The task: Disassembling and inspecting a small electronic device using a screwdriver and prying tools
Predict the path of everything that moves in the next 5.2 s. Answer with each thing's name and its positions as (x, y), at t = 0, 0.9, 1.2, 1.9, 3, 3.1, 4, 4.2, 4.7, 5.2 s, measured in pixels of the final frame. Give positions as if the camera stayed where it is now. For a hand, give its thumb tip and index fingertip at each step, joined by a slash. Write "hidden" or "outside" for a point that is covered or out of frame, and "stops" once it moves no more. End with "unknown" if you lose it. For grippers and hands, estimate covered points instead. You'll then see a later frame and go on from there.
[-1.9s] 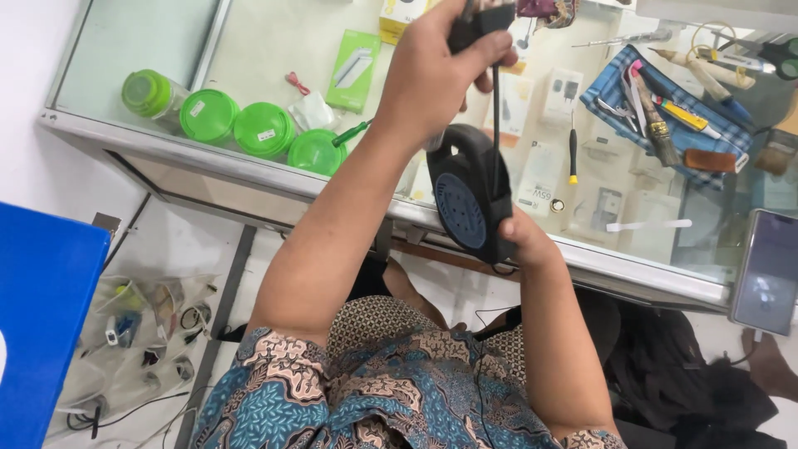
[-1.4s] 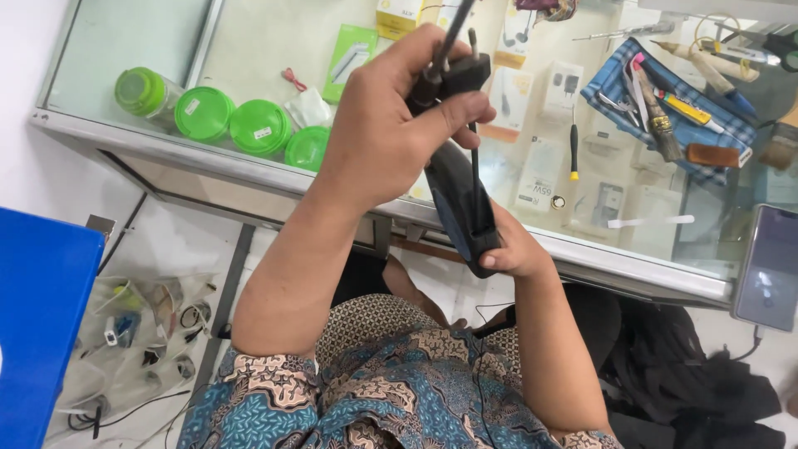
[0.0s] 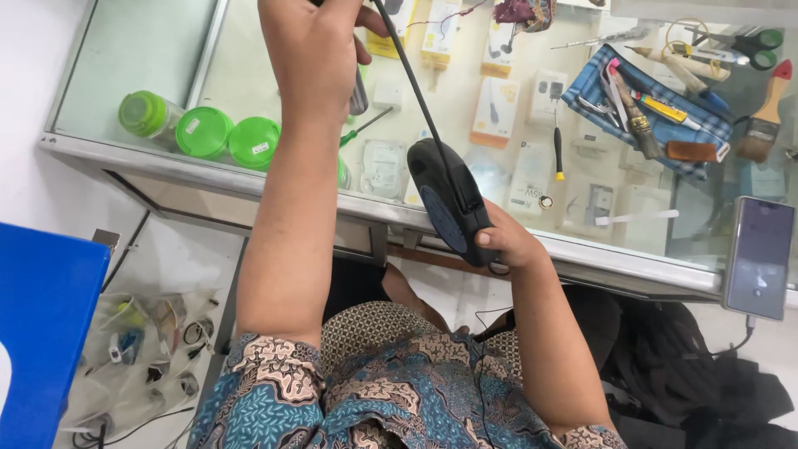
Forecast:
black and blue extension cord reel: (449, 203) (457, 197) (452, 195) (482, 162) (473, 133) (476, 131) (477, 135) (484, 145) (486, 150) (475, 149)
large screwdriver with gray and black handle: (357, 90) (379, 195) (380, 194) (404, 176) (415, 173) (417, 168) (413, 175) (415, 183) (414, 186) (408, 180)
left hand: outside (406, 199)/(398, 163) (408, 192)/(393, 165) (422, 177)/(428, 165) (436, 173)/(417, 138) (439, 169)/(423, 131) (438, 179)/(425, 137) (438, 184)/(429, 139) (436, 186)/(430, 141) (427, 182)/(421, 136)
right hand: (477, 236)/(438, 199) (517, 189)/(487, 179) (503, 181)/(486, 155) (506, 197)/(554, 168) (494, 189)/(524, 151) (496, 188)/(528, 153) (495, 195)/(534, 154) (502, 197)/(527, 158) (499, 208)/(524, 167) (503, 211)/(517, 169)

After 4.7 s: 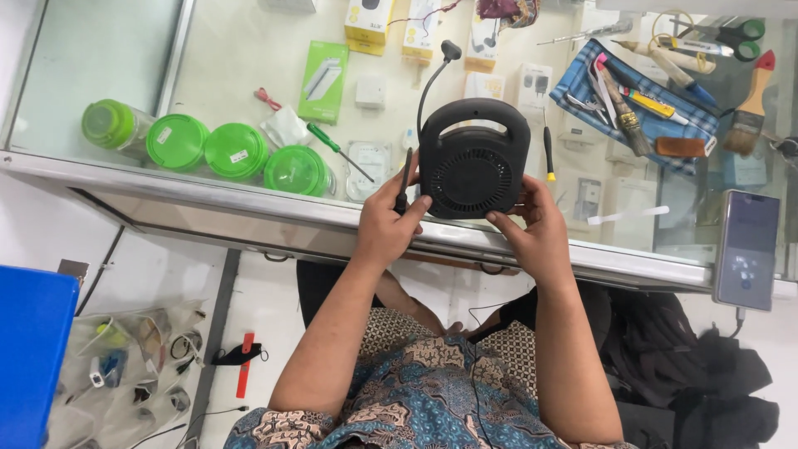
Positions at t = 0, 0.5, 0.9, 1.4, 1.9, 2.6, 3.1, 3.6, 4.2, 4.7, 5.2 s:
black and blue extension cord reel: (474, 160) (463, 159) (479, 155) (492, 152) (494, 157) (475, 168) (475, 173) (483, 175) (482, 193) (466, 194) (469, 186)
large screwdriver with gray and black handle: (401, 200) (395, 194) (426, 199) (456, 219) (437, 223) (438, 246) (455, 263) (443, 250) (453, 280) (429, 274) (435, 270)
left hand: (424, 199)/(416, 153) (414, 195)/(407, 148) (446, 202)/(426, 163) (448, 236)/(469, 204) (460, 277)/(478, 207) (410, 265)/(451, 242) (446, 272)/(461, 244) (406, 268)/(442, 248) (440, 282)/(462, 264) (419, 287)/(453, 268) (428, 291)/(427, 263)
right hand: (489, 217)/(513, 175) (494, 221)/(506, 178) (504, 207)/(534, 159) (511, 207)/(545, 164) (495, 209)/(540, 172) (478, 211)/(508, 177) (495, 219)/(508, 180) (482, 219)/(510, 180) (496, 237)/(488, 168) (485, 242)/(472, 175) (487, 233)/(477, 165)

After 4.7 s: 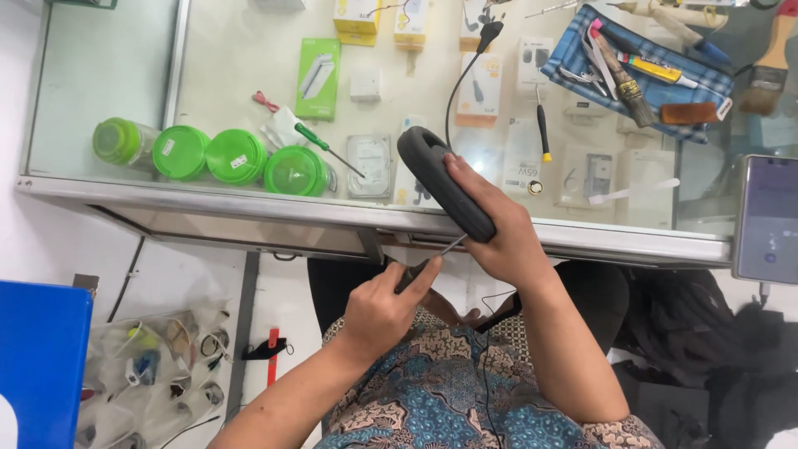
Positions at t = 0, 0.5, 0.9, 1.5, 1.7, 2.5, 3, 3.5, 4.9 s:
black and blue extension cord reel: (445, 183) (448, 175) (450, 138) (453, 122) (455, 124) (445, 128) (435, 132) stops
large screwdriver with gray and black handle: (418, 267) (424, 262) (431, 219) (416, 213) (436, 214) (428, 219) (419, 220) stops
left hand: (409, 279)/(441, 259) (418, 283)/(414, 256) (416, 237)/(442, 215) (402, 228)/(431, 199) (417, 214)/(443, 201) (411, 214)/(428, 220) (406, 220)/(424, 220) (395, 247)/(403, 222) (422, 238)/(412, 217)
right hand: (470, 231)/(447, 164) (472, 222)/(452, 153) (464, 179)/(452, 115) (463, 166)/(459, 98) (462, 167)/(458, 101) (457, 172)/(451, 104) (450, 174)/(440, 111) (451, 176)/(450, 112) (450, 175)/(443, 111)

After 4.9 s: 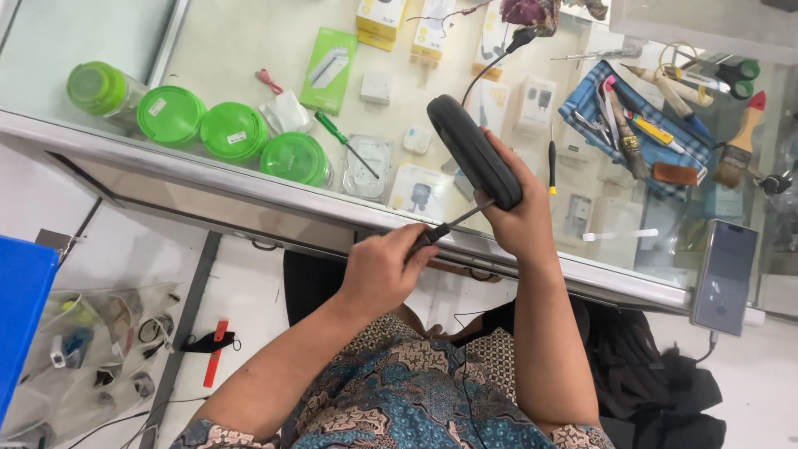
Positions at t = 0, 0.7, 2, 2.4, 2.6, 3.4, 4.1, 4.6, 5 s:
black and blue extension cord reel: (474, 152) (470, 156) (473, 153) (470, 152) (464, 162) (482, 148) (487, 144) (482, 147) (495, 150)
large screwdriver with gray and black handle: (438, 233) (436, 240) (440, 242) (433, 238) (433, 251) (438, 286) (291, 156) (288, 107) (284, 119)
small green-handled screwdriver: (347, 143) (347, 143) (347, 143) (347, 143) (347, 143) (347, 143) (347, 143) (347, 143) (365, 158)
left hand: (438, 250)/(428, 228) (424, 233)/(425, 263) (428, 234)/(441, 252) (437, 256)/(421, 253) (423, 250)/(430, 279) (430, 291)/(450, 288) (292, 183)/(285, 152) (307, 135)/(325, 110) (364, 172)/(360, 159)
right hand: (477, 194)/(486, 132) (472, 196)/(486, 135) (476, 195)/(487, 134) (473, 193)/(483, 134) (464, 199)/(474, 141) (482, 187)/(492, 131) (500, 173)/(527, 143) (502, 168)/(528, 140) (508, 172)/(542, 144)

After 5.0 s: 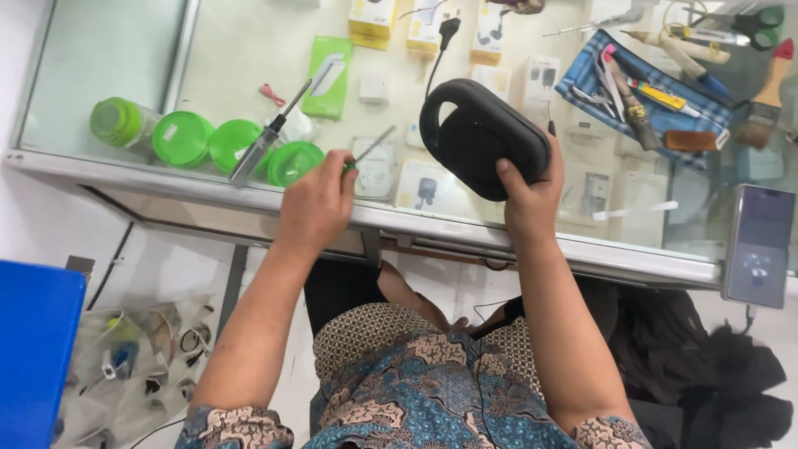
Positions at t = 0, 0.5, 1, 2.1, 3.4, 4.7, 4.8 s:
black and blue extension cord reel: (484, 138) (479, 135) (471, 138) (490, 132) (500, 131) (413, 151) (412, 149)
small green-handled screwdriver: (355, 161) (461, 203) (444, 207) (445, 208) (464, 198) hidden hidden
left hand: (356, 174)/(351, 162) (448, 221)/(466, 195) (423, 211)/(449, 189) (451, 212)/(444, 204) (466, 204)/(463, 201) (529, 151)/(496, 150) (546, 159)/(500, 150)
right hand: (499, 159)/(532, 126) (474, 169)/(513, 127) (466, 176)/(489, 141) (472, 169)/(497, 134) (476, 169)/(500, 133) (447, 204)/(475, 204) (459, 209)/(483, 209)

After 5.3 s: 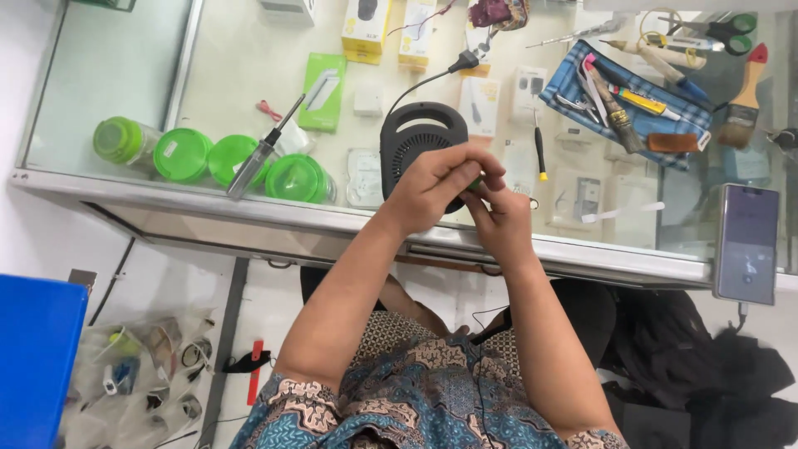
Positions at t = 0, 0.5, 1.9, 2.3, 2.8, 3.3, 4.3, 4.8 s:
small green-handled screwdriver: (476, 186) (474, 189) (483, 184) (479, 183) (462, 179) (485, 185) (473, 182) (467, 180)
left hand: (479, 166)/(502, 173) (493, 186)/(480, 177) (485, 176)/(510, 157) (488, 176)/(516, 156) (468, 177)/(498, 144) (488, 180)/(510, 169) (488, 172)/(518, 151) (498, 179)/(511, 143)
right hand: (466, 193)/(464, 191) (466, 194)/(474, 205) (468, 196)/(474, 214) (471, 196)/(476, 214) (465, 192)/(462, 205) (469, 196)/(472, 211) (470, 191)/(471, 200) (471, 186)/(466, 197)

